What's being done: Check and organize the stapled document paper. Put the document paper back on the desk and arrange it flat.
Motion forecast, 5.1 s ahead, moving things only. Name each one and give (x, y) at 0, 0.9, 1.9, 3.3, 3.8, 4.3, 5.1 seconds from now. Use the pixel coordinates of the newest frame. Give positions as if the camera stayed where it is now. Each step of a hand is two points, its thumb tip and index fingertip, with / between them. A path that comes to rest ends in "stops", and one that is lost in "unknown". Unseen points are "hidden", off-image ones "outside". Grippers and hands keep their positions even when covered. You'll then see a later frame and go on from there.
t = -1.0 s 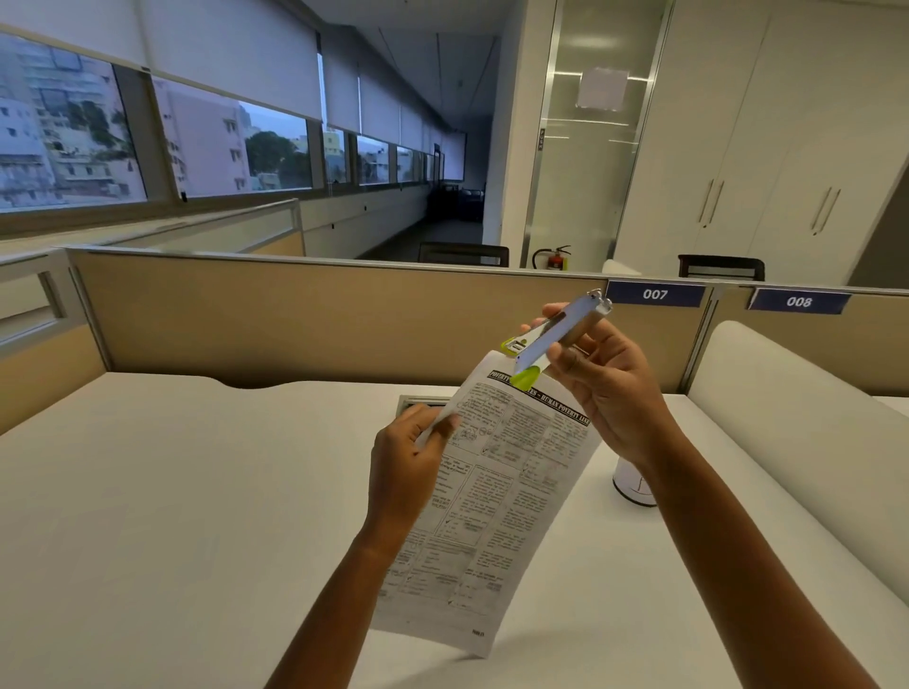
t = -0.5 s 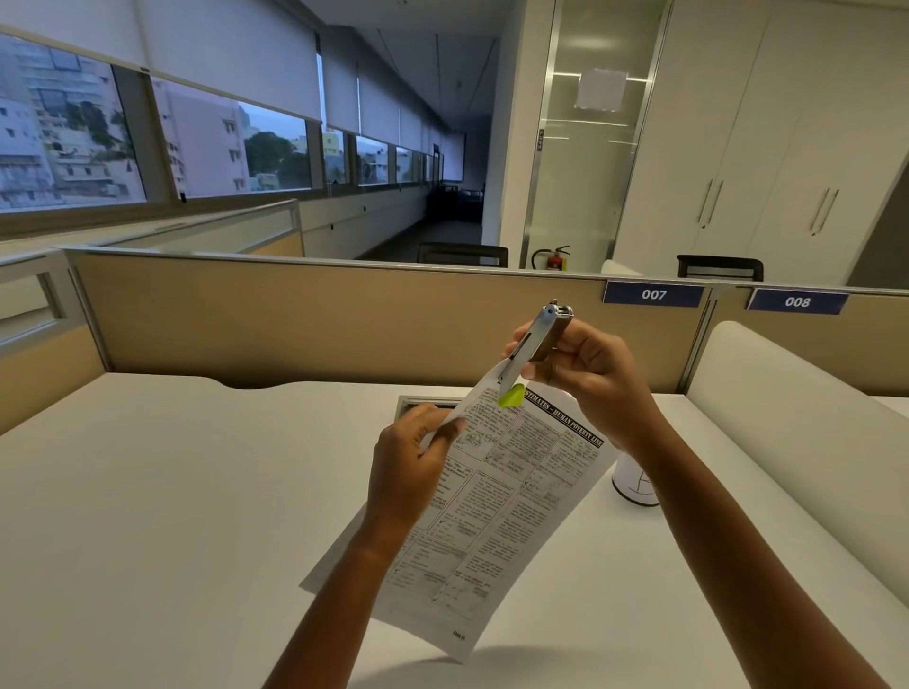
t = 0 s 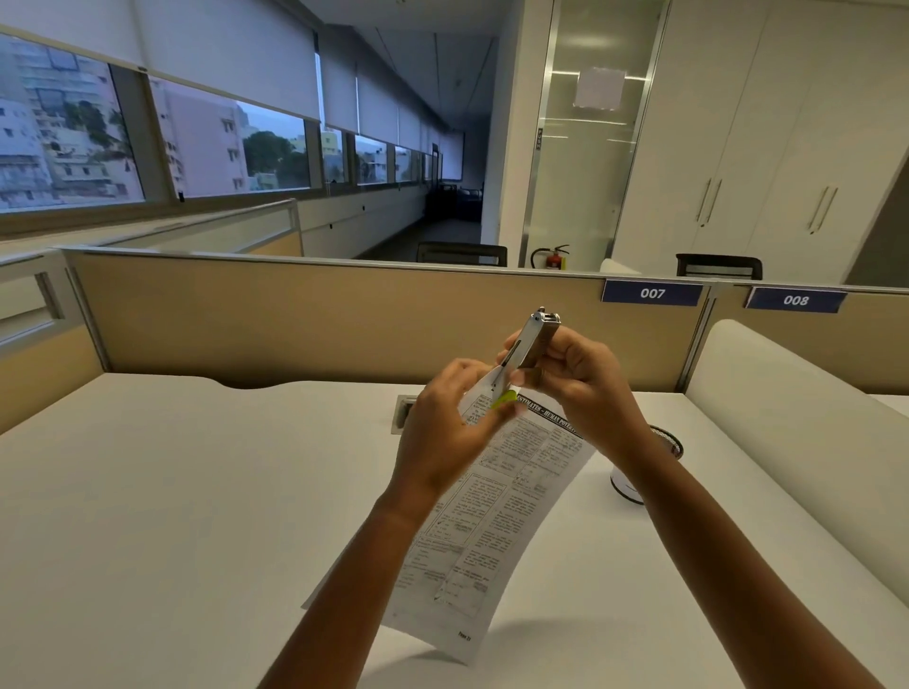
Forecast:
stapled printed document: (462, 514) (459, 510) (463, 480) (353, 500) (327, 465) (331, 440) (337, 437)
silver and green stapler: (525, 355) (583, 377) hidden (648, 582) stops
left hand: (539, 408)/(511, 366) (425, 383)/(431, 389) (405, 376)/(416, 381) (283, 492)/(292, 495) (262, 464)/(276, 463) (274, 424)/(279, 429) (282, 441)/(289, 441)
right hand: (511, 372)/(507, 350) (571, 371)/(582, 358) (557, 514)/(569, 489) (408, 501)/(409, 497) (378, 453)/(379, 454) (381, 440)/(387, 434) (388, 437)/(389, 439)

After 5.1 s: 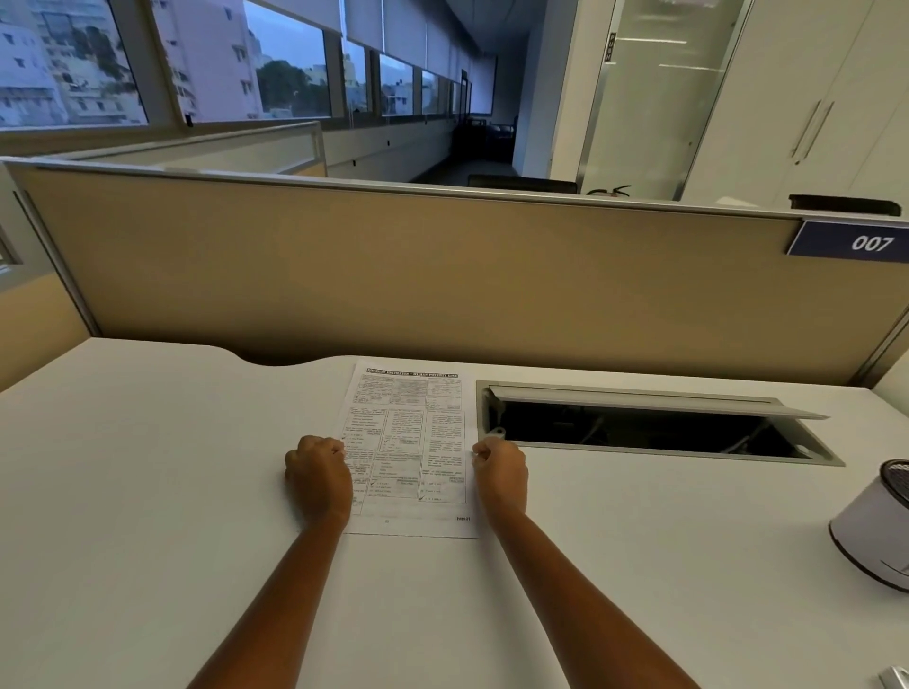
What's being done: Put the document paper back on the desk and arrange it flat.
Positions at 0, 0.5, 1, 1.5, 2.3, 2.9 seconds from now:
left hand: (327, 454)/(337, 451) (408, 511)/(393, 482) (511, 587)/(474, 587) (514, 628)/(471, 634) (460, 526)/(432, 477) (452, 530)/(441, 549)
right hand: (478, 451)/(476, 451) (537, 500)/(530, 483) outside/(819, 677) outside/(906, 668) (499, 501)/(512, 461) (474, 485)/(495, 457)

